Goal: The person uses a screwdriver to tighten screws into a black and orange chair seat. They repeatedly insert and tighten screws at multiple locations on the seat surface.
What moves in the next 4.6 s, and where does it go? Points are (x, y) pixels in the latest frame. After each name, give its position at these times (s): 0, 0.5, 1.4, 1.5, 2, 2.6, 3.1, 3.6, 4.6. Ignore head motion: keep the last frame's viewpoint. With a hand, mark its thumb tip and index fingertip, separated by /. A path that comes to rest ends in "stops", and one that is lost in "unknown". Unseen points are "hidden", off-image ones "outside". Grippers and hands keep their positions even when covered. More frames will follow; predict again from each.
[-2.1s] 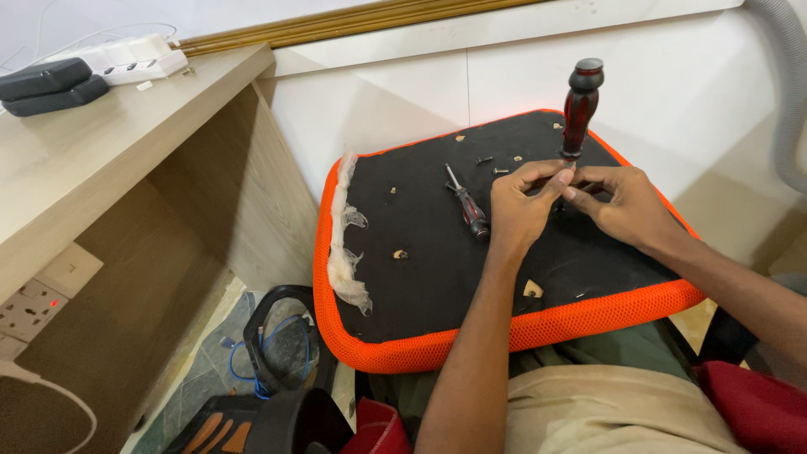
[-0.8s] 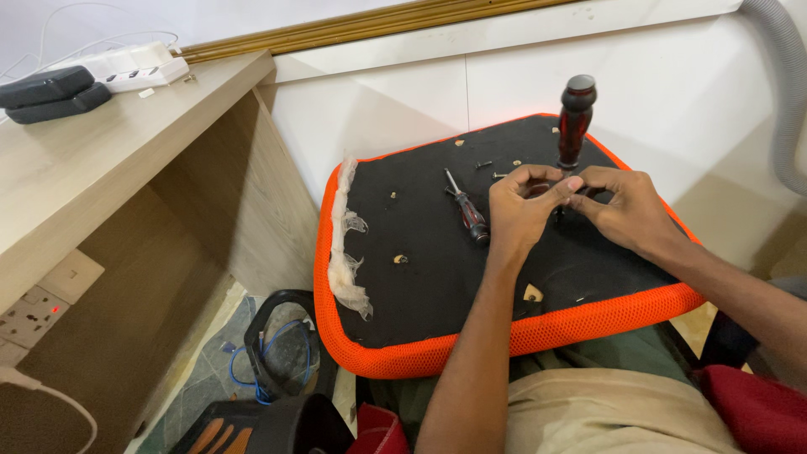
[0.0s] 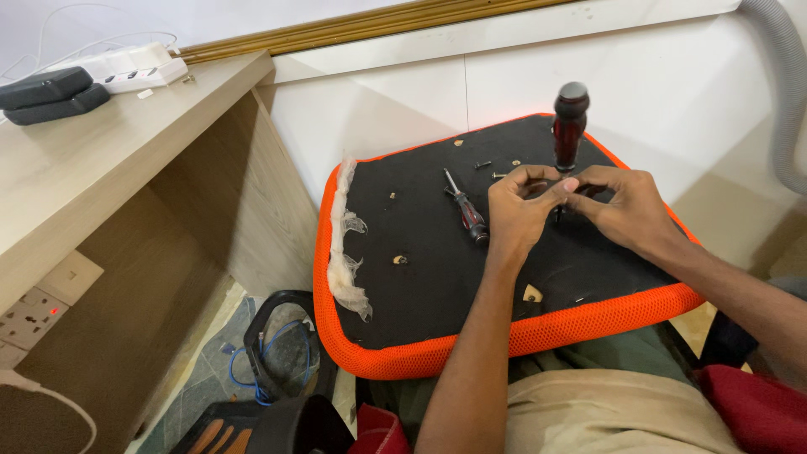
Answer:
large red and black screwdriver: (566, 144) (617, 127) (636, 125) (633, 129) (613, 136) (601, 141) (610, 128) (658, 103) (623, 116)
black and orange chair seat: (492, 247) (492, 247) (492, 247) (492, 247) (492, 247) (489, 253) (502, 269) (532, 294) (531, 273)
left hand: (573, 180)/(562, 174) (566, 218)/(566, 183) (560, 179)/(541, 188) (552, 162)/(533, 170) (502, 145)/(483, 146) (493, 134)/(470, 137) (486, 133)/(466, 139) (497, 135)/(480, 139) (546, 174)/(536, 167)
right hand: (564, 199)/(563, 188) (575, 189)/(569, 184) (592, 180)/(588, 184) (591, 181)/(588, 187) (582, 193)/(582, 197) (577, 198)/(575, 203) (583, 175)/(581, 185) (611, 144)/(608, 155) (589, 160)/(589, 173)

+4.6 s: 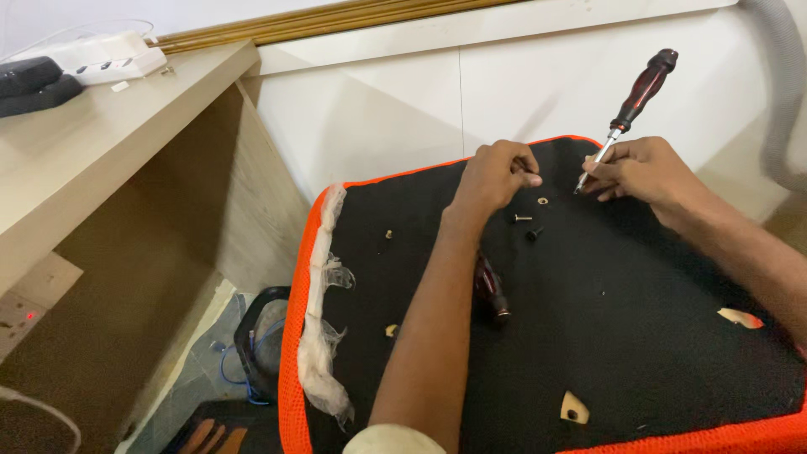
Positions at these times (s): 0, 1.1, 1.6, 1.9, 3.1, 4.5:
large red and black screwdriver: (625, 117) (621, 118) (592, 103) (589, 103) (569, 109) (549, 104)
left hand: (541, 179)/(531, 170) (542, 193)/(551, 177) (538, 195)/(536, 174) (539, 191)/(537, 176) (537, 191)/(539, 178) (535, 171)/(540, 167)
right hand: (587, 164)/(587, 177) (581, 166)/(581, 174) (558, 162)/(559, 161) (554, 163)/(555, 160) (548, 168)/(551, 162) (544, 150)/(542, 144)

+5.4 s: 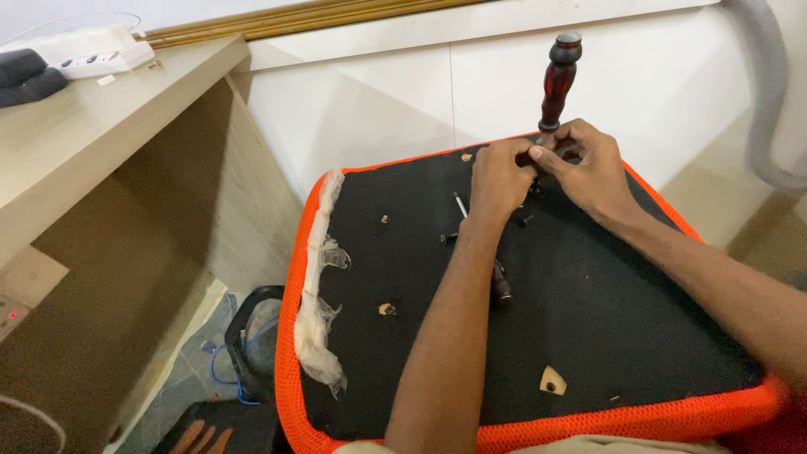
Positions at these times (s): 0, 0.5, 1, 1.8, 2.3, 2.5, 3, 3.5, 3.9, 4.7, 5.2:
small red and black screwdriver: (497, 274) (497, 274) (497, 274) (497, 274) (497, 274) (440, 271) (378, 268) (388, 247) stops
left hand: (533, 163)/(535, 153) (544, 165)/(537, 158) (537, 167)/(534, 156) (542, 170)/(530, 161) (485, 181)/(461, 170) (463, 197)/(453, 189) (418, 178)/(412, 178) (537, 178)/(524, 155) (540, 161)/(533, 156) (535, 167)/(537, 158) (542, 164)/(534, 159)

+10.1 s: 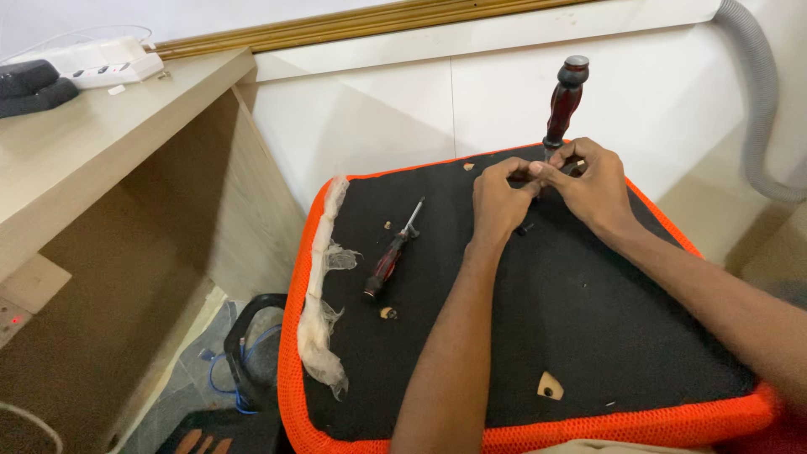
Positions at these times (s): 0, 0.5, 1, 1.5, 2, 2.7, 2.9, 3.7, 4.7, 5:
right hand: (536, 168)/(552, 168) (543, 162)/(539, 153) (541, 163)/(548, 163) (535, 167)/(538, 159) (541, 163)/(539, 159) (536, 167)/(540, 163) (537, 164)/(535, 161) (532, 171)/(543, 170) (540, 162)/(537, 159) (541, 161)/(541, 162)

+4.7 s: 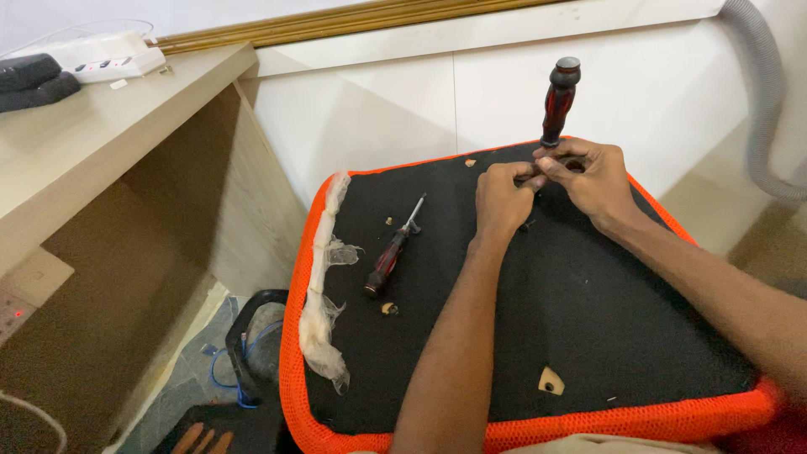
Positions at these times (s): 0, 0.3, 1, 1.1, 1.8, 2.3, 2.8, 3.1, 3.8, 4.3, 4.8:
large red and black screwdriver: (554, 126) (560, 122) (554, 120) (556, 120) (552, 122) (552, 121) (549, 123) (553, 121) (565, 107) (567, 120) (566, 140)
black screw: hidden hidden hidden hidden hidden (537, 193) (517, 187) (505, 183) (479, 176) hidden hidden
left hand: (541, 178)/(542, 173) (545, 177)/(540, 168) (546, 175)/(541, 173) (546, 176)/(542, 176) (527, 180)/(540, 168) (539, 176)/(543, 169) (524, 182)/(537, 169) (525, 183)/(537, 178) (486, 176)/(499, 162) (498, 188)/(487, 190) (476, 152)/(459, 147)
right hand: (543, 160)/(540, 157) (544, 160)/(544, 160) (554, 137)/(543, 124) (555, 132)/(541, 118) (539, 136)/(553, 127) (545, 140)/(539, 130) (540, 143)/(544, 128) (541, 136)/(534, 127) (547, 127)/(547, 118) (556, 124)/(548, 124) (562, 136)/(553, 148)

